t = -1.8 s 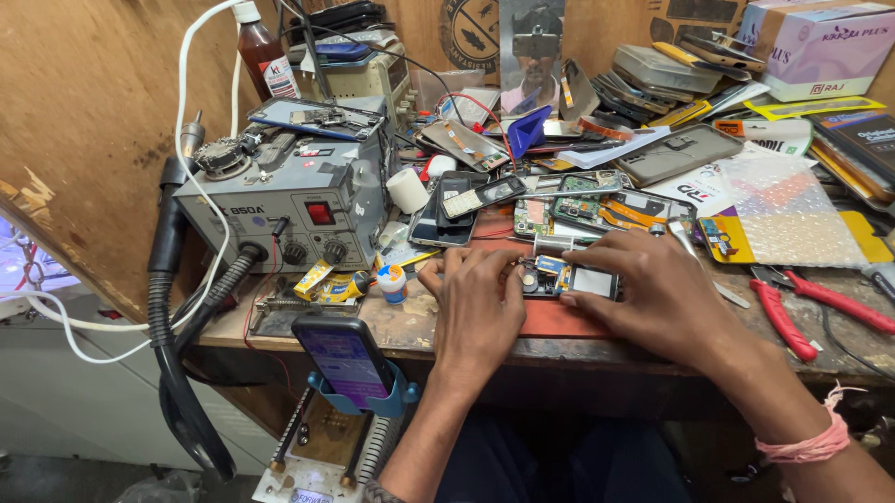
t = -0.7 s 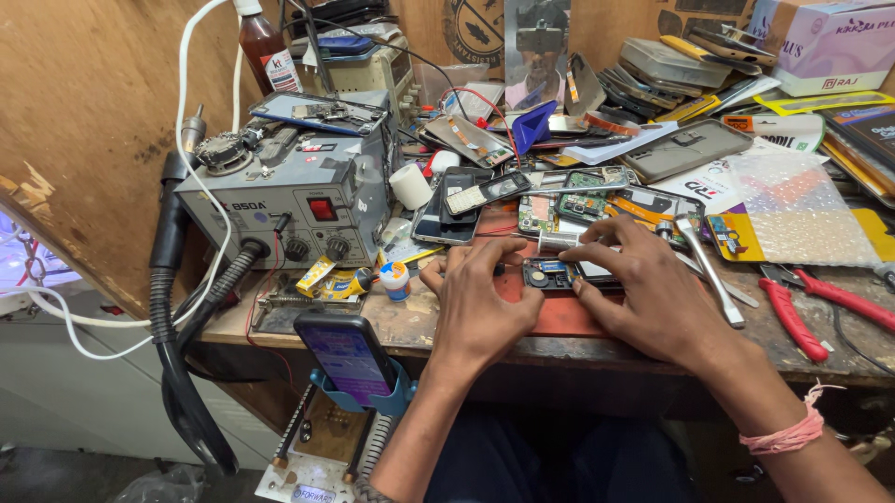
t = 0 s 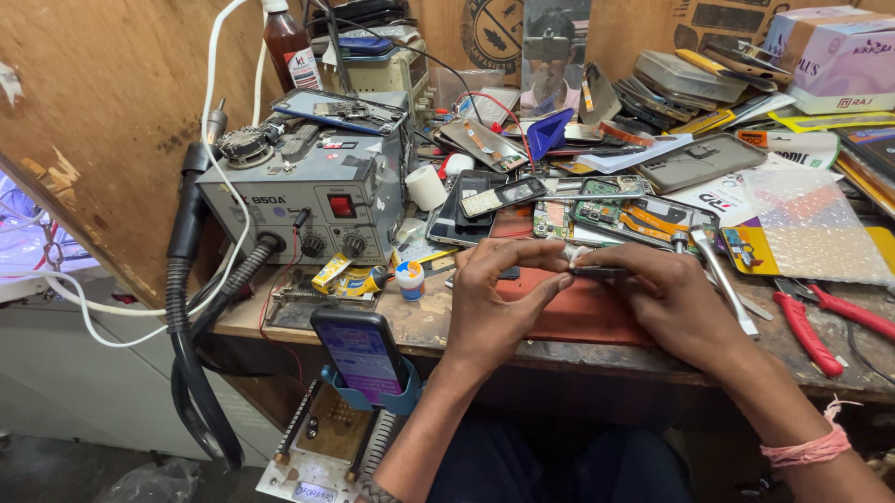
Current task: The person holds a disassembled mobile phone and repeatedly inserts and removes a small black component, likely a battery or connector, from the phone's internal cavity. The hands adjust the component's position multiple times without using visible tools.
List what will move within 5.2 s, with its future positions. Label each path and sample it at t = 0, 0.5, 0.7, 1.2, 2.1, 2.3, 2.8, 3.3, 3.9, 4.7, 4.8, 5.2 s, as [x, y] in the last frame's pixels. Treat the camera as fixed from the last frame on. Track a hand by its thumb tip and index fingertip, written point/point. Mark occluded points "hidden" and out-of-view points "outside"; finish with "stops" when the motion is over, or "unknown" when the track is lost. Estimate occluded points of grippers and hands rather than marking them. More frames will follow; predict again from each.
disassembled black phone body: [593, 272] [600, 272] [601, 271] [609, 279] [611, 293] [608, 290] [607, 283] [608, 285] [608, 285] [587, 295] stops
left hand: [568, 280]/[561, 247] [575, 286]/[572, 258] [575, 286]/[575, 257] [581, 298]/[585, 274] [590, 310]/[586, 285] [584, 307]/[581, 286] [584, 303]/[583, 283] [584, 303]/[585, 285] [585, 305]/[587, 285] [565, 318]/[553, 286] [564, 318]/[552, 287] [566, 319]/[555, 261]
right hand: [629, 290]/[588, 260] [618, 290]/[584, 260] [609, 289]/[583, 260] [626, 292]/[582, 255] [606, 318]/[578, 266] [615, 310]/[602, 272] [604, 311]/[605, 283] [602, 313]/[605, 287] [606, 312]/[603, 290] [585, 328]/[571, 280] [590, 320]/[573, 282] [570, 294]/[566, 274]

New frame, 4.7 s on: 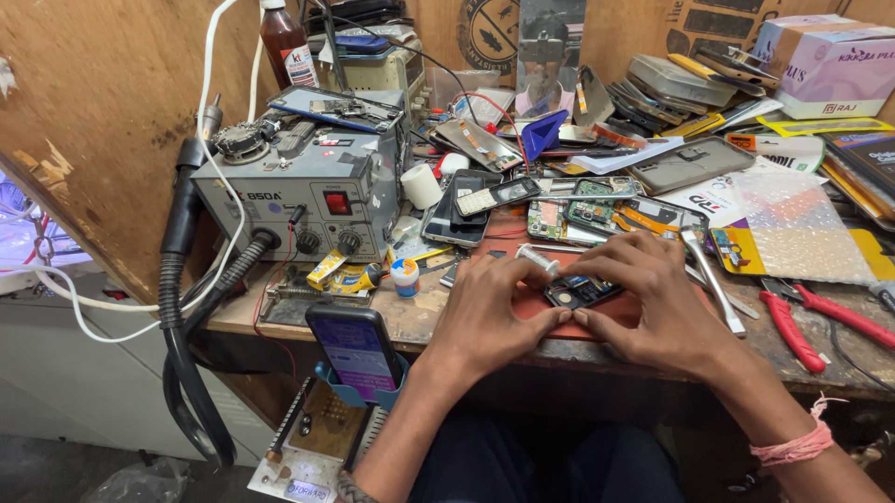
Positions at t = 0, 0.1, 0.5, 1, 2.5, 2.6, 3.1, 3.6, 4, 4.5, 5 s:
left hand: [561, 315]/[549, 283] [560, 314]/[549, 284] [562, 316]/[551, 259] [562, 314]/[550, 255] [557, 310]/[549, 250] [553, 312]/[548, 250] [551, 288]/[538, 260] [549, 264]/[546, 262] [549, 267]/[543, 264] [552, 258]/[551, 243] [549, 255]/[554, 238]
right hand: [580, 325]/[567, 278] [586, 318]/[569, 279] [566, 291]/[562, 272] [562, 286]/[569, 272] [566, 284]/[567, 273] [571, 303]/[569, 268] [572, 307]/[570, 258] [569, 308]/[567, 256] [567, 307]/[568, 248] [562, 257]/[564, 248] [564, 253]/[565, 248]

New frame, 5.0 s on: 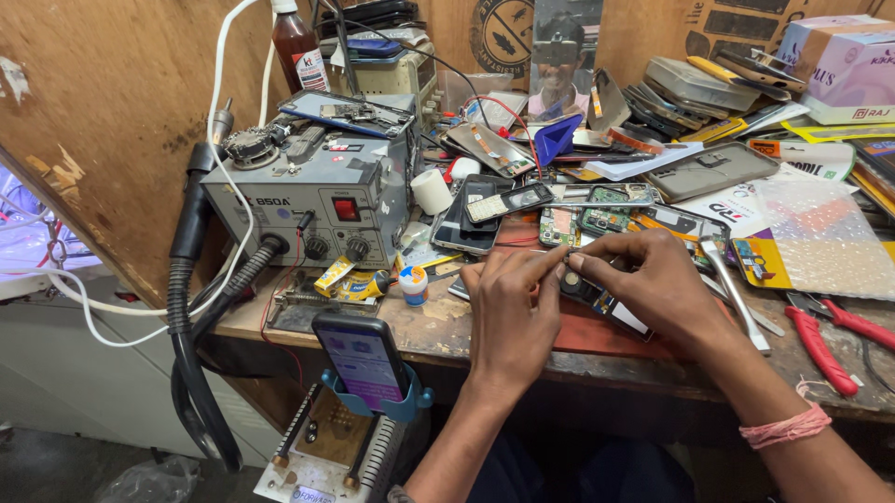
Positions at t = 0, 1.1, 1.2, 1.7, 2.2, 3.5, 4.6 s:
disassembled black phone body: [601, 298] [601, 302] [600, 302] [603, 306] [599, 306] [584, 306] [598, 293]
left hand: [562, 266]/[567, 247] [559, 274]/[560, 252] [559, 272]/[558, 253] [558, 270]/[554, 254] [558, 268]/[554, 258] [558, 269]/[546, 270] [545, 275]/[548, 271]
right hand: [577, 262]/[579, 257] [567, 269]/[573, 264] [568, 267]/[570, 262] [567, 270]/[566, 260] [566, 268]/[571, 257] [566, 273]/[563, 253] [606, 300]/[597, 264]

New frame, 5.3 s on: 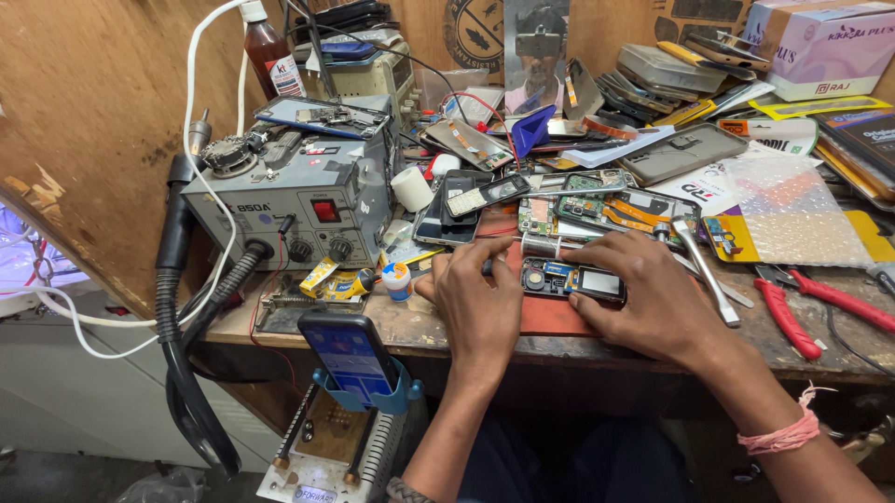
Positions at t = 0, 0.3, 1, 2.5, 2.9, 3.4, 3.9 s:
small black plastic cover: hidden hidden hidden [493, 266] [520, 271] [531, 278] [531, 278]
left hand: [499, 260]/[509, 245] [512, 270]/[522, 260] [515, 271]/[524, 264] [516, 270]/[490, 234] [540, 280]/[524, 267] [518, 264]/[525, 227] [446, 288]/[483, 255]
right hand: [577, 300]/[569, 259] [576, 299]/[565, 259] [574, 299]/[567, 276] [725, 230]/[698, 200] [633, 252]/[619, 233] [584, 298]/[575, 272] [625, 268]/[604, 242]

